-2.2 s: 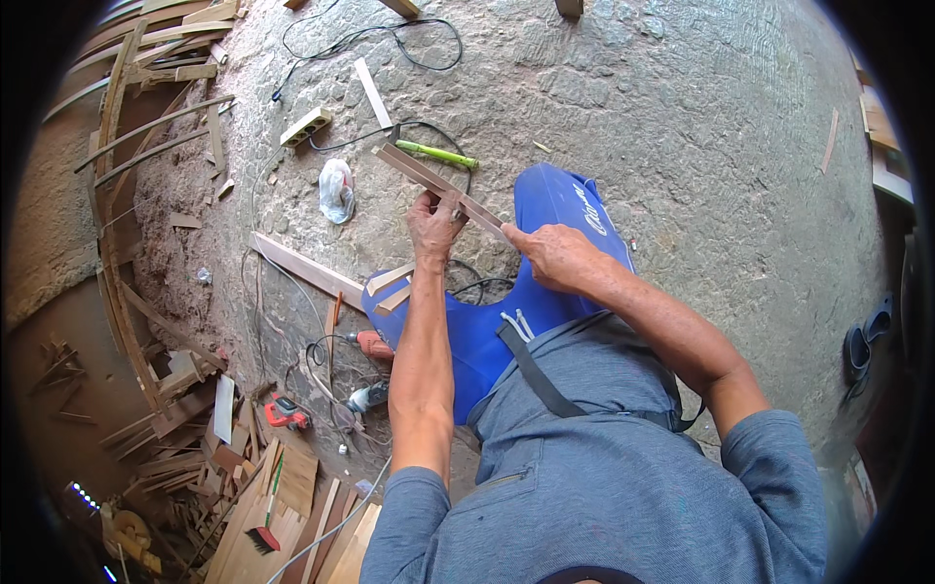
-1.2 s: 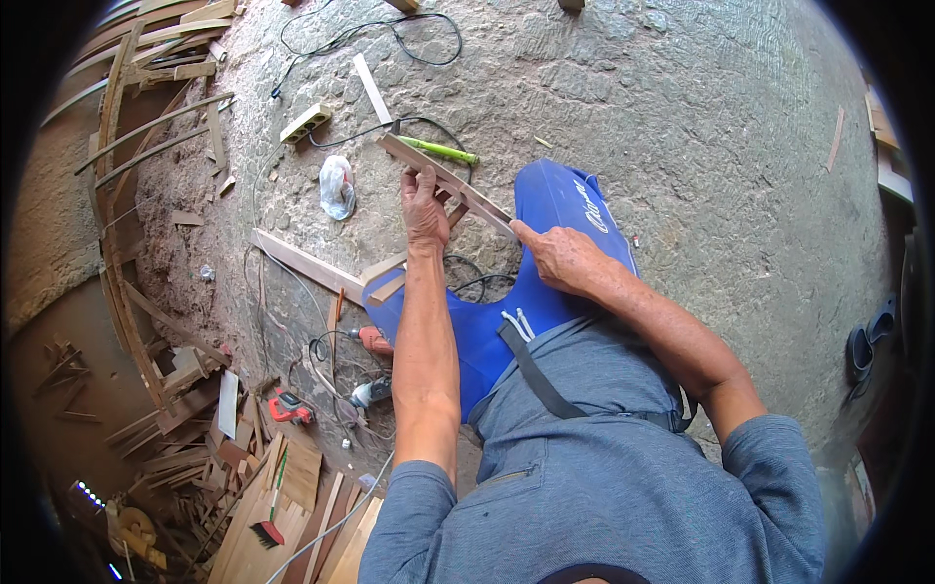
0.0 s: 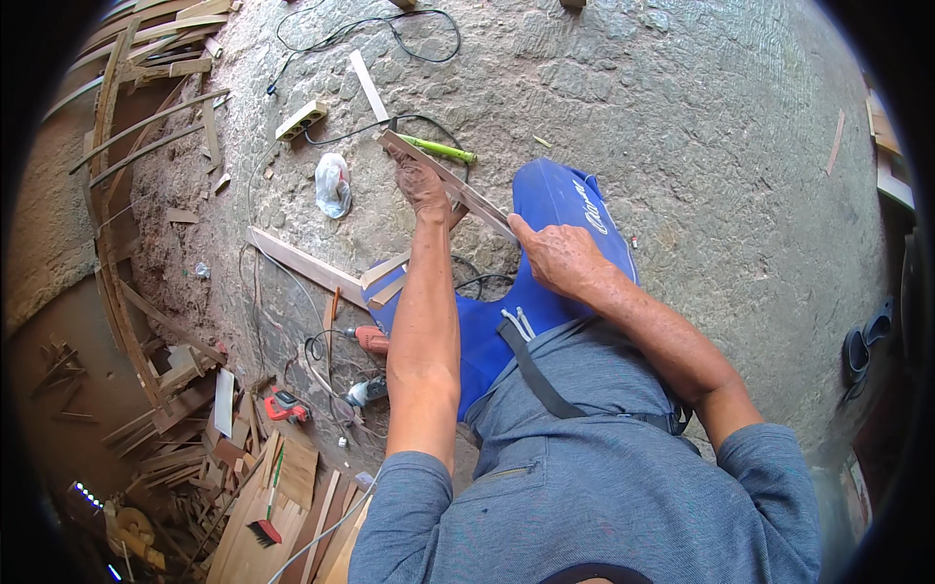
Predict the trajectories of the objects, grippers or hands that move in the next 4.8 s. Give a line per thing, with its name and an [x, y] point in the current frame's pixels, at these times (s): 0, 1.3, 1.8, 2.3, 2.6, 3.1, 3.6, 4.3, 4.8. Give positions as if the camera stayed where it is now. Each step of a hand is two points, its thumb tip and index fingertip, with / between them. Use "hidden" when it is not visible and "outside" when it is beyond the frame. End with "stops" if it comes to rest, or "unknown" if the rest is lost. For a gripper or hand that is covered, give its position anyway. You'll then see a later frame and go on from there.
wooden frame of crossed slats joined by a dowel: [457, 188] [472, 189] [485, 184] [456, 190] [433, 185] [436, 185] [445, 198] [455, 190] [453, 195]
thin orange hacksaw blade: [494, 210] hidden hidden [478, 202] [454, 198] [457, 206] [459, 219] [467, 206] [469, 206]
left hand: [413, 148]/[397, 141] [479, 209]/[473, 206] [492, 208]/[485, 205] [465, 205]/[455, 201] [442, 199]/[440, 196] [432, 194]/[442, 192] [428, 180]/[433, 182] [476, 211]/[457, 198] [474, 213]/[460, 203]
right hand: [535, 249]/[520, 221] [519, 232]/[519, 229] [523, 230]/[526, 223] [504, 230]/[507, 229] [487, 230]/[489, 225] [494, 246]/[498, 239] [494, 249]/[497, 242] [497, 231]/[499, 223] [498, 232]/[501, 226]

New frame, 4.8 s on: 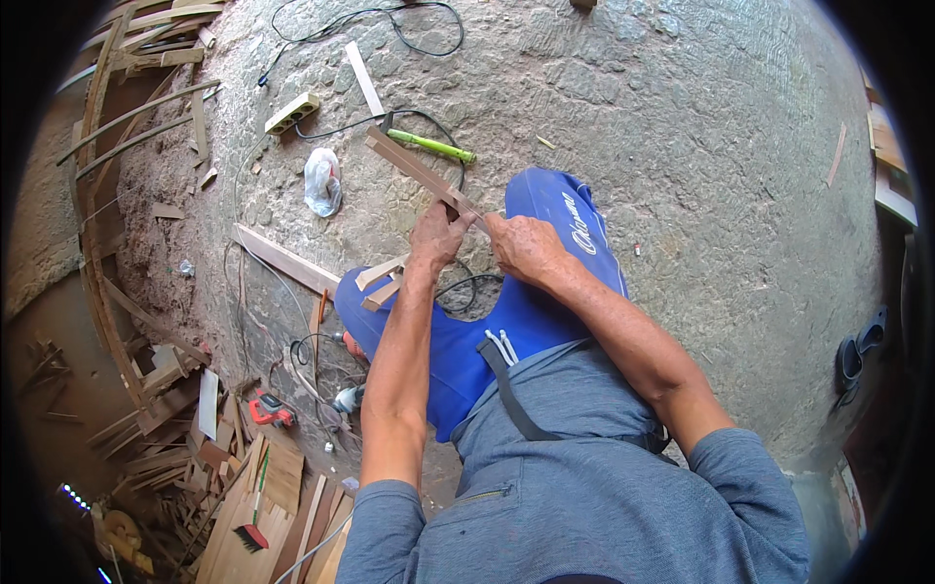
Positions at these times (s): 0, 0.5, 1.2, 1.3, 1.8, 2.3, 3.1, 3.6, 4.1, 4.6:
wooden frame of crossed slats joined by a dowel: [450, 196] [445, 195] [436, 188] [429, 181] [439, 157] [446, 165] [449, 166] [456, 163] [474, 160] [384, 208]
thin orange hacksaw blade: [469, 207] [477, 205] [470, 197] [463, 190] [472, 172] [472, 129] [464, 155] [500, 180] hidden hidden
left hand: [472, 215]/[457, 204] [464, 217]/[449, 203] [448, 204]/[435, 187] [436, 191]/[425, 177] [449, 167]/[442, 154] [455, 180]/[441, 161] [492, 204]/[450, 168] [499, 205]/[464, 170] [500, 204]/[444, 191] [445, 216]/[466, 217]
right hand: [499, 236]/[501, 230] [502, 241]/[503, 234] [501, 229]/[500, 224] [496, 225]/[496, 219] [530, 215]/[533, 207] [540, 214]/[545, 204] [516, 222]/[529, 209] [526, 227]/[545, 219] [529, 218]/[540, 216] [538, 205]/[532, 205]

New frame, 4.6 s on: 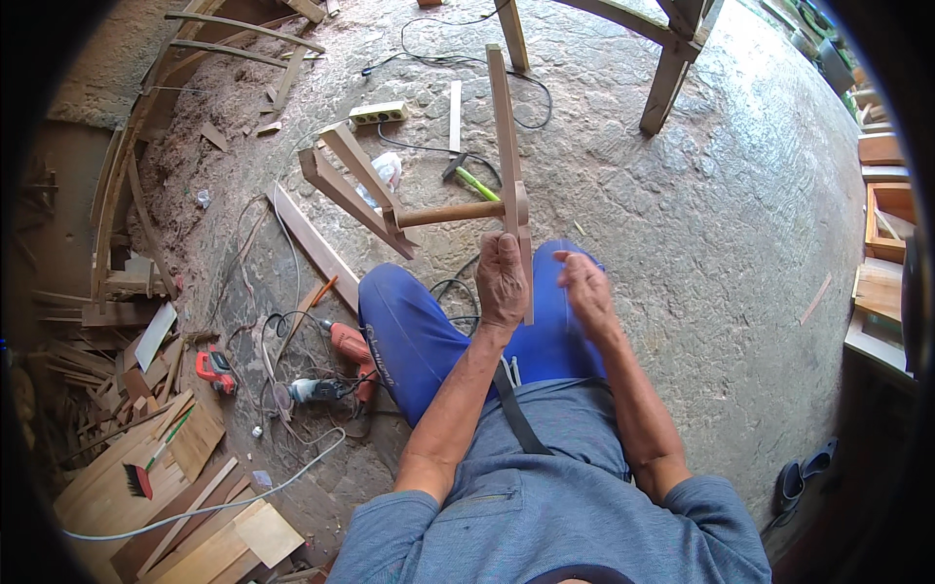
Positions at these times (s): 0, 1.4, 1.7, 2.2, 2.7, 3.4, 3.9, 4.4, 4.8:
wooden frame of crossed slats joined by a dowel: [460, 213] [487, 242] [489, 225] [477, 239] [503, 291] [524, 290] [522, 289] [519, 282] [580, 254]
left hand: [508, 238]/[516, 250] [552, 291]/[526, 262] [548, 271]/[519, 247] [523, 259]/[532, 270] [524, 164]/[533, 176] [534, 164]/[538, 184] [526, 144]/[545, 173] [535, 170]/[538, 198] [553, 280]/[555, 262]
right hand: [568, 266]/[560, 267] [550, 247]/[551, 229] [572, 228]/[554, 228] [548, 230]/[536, 228] [551, 271]/[534, 270] [568, 275]/[561, 252] [574, 270]/[561, 251] [583, 262]/[567, 242] [598, 256]/[585, 232]

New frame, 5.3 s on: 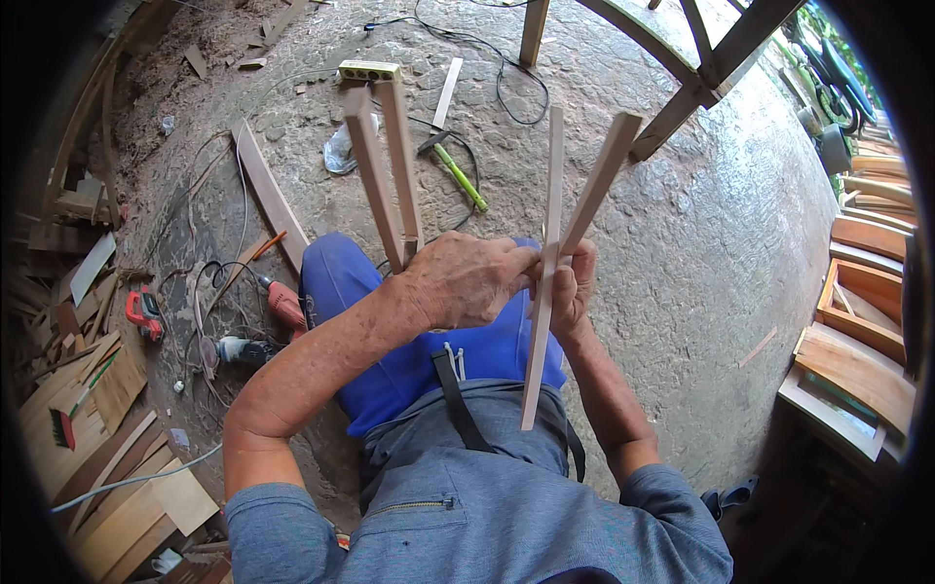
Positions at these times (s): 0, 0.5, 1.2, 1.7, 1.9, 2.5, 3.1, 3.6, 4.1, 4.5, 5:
wooden frame of crossed slats joined by a dowel: [551, 260] [535, 278] [504, 235] [408, 134] [397, 129] [442, 146] [460, 213] [465, 220] [476, 231] [471, 237] [468, 238]
thin orange hacksaw blade: [552, 235] [552, 235] [552, 235] [552, 235] [557, 256] [556, 209] [508, 239] [480, 237] [479, 245] [480, 255] [483, 254]
left hand: [527, 287]/[524, 264] [544, 306]/[543, 275] [514, 251]/[509, 235] [418, 143]/[410, 133] [402, 135]/[394, 129] [443, 161]/[436, 154] [464, 219]/[456, 213] [469, 230]/[464, 228] [480, 239]/[474, 238] [474, 241]/[467, 241] [473, 244]/[466, 243]
right hand: [561, 273]/[554, 245] [549, 289]/[538, 272] [534, 242]/[522, 229] [543, 271]/[556, 274] [549, 272]/[559, 271] [526, 266]/[529, 236] [506, 307]/[508, 273] [497, 296]/[497, 263] [500, 292]/[503, 272] [501, 303]/[505, 289] [496, 298]/[500, 293]

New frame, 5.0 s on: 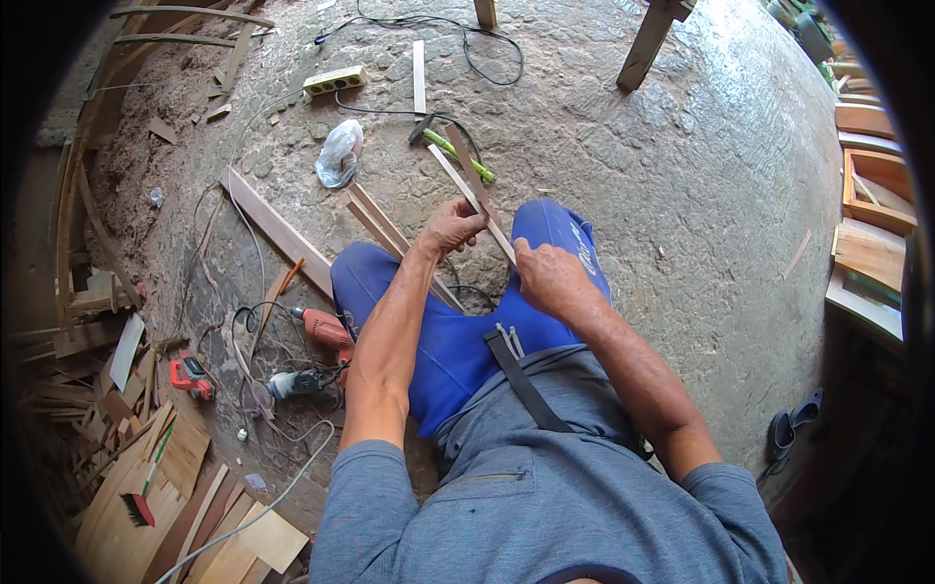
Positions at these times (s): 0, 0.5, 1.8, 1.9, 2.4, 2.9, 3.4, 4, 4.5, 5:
thin orange hacksaw blade: [501, 229] [500, 227] [499, 244] [513, 239] [515, 219] [530, 221] [521, 223] [538, 230] [529, 215] [497, 215]
left hand: [491, 218]/[483, 219] [490, 213]/[483, 218] [480, 192]/[478, 206] [483, 195]/[478, 212] [484, 191]/[480, 208] [484, 185]/[480, 205] [482, 196]/[491, 210] [492, 202]/[485, 214] [481, 201]/[473, 214] [487, 205]/[489, 203]
right hand: [529, 267]/[531, 260] [522, 259]/[525, 255] [528, 270]/[528, 254] [521, 270]/[524, 255] [515, 248]/[517, 236] [521, 251]/[521, 240] [531, 264]/[530, 253] [534, 265]/[534, 253] [522, 253]/[518, 237] [516, 243]/[517, 234]

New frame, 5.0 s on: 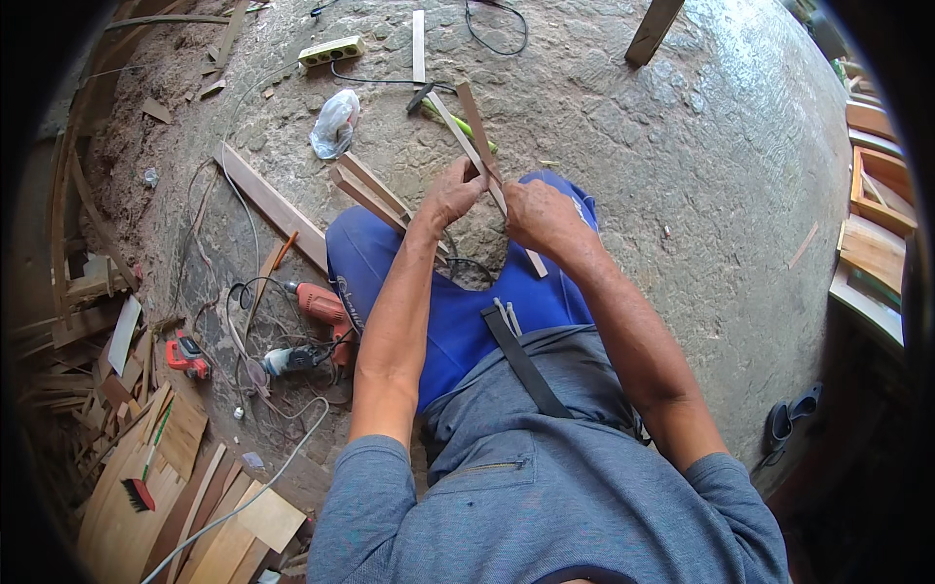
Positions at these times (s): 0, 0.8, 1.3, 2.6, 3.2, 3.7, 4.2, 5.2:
wooden frame of crossed slats joined by a dowel: [489, 178] [493, 177] [496, 181] [464, 152] [463, 150] [441, 138] [444, 146] [373, 113]
thin orange hacksaw blade: [497, 180] [496, 177] [501, 184] [471, 159] [474, 163] [455, 156] [460, 168] [466, 155]
left hand: [488, 175]/[489, 174] [488, 176]/[486, 175] [492, 178]/[492, 177] [468, 175]/[457, 154] [464, 135]/[452, 132] [445, 99]/[439, 104] [450, 144]/[437, 130] [386, 115]/[380, 113]
right hand: [517, 215]/[518, 206] [517, 209]/[515, 203] [517, 213]/[513, 198] [489, 186]/[485, 173] [492, 200]/[490, 187] [480, 195]/[474, 178] [481, 206]/[478, 189] [533, 229]/[532, 214]

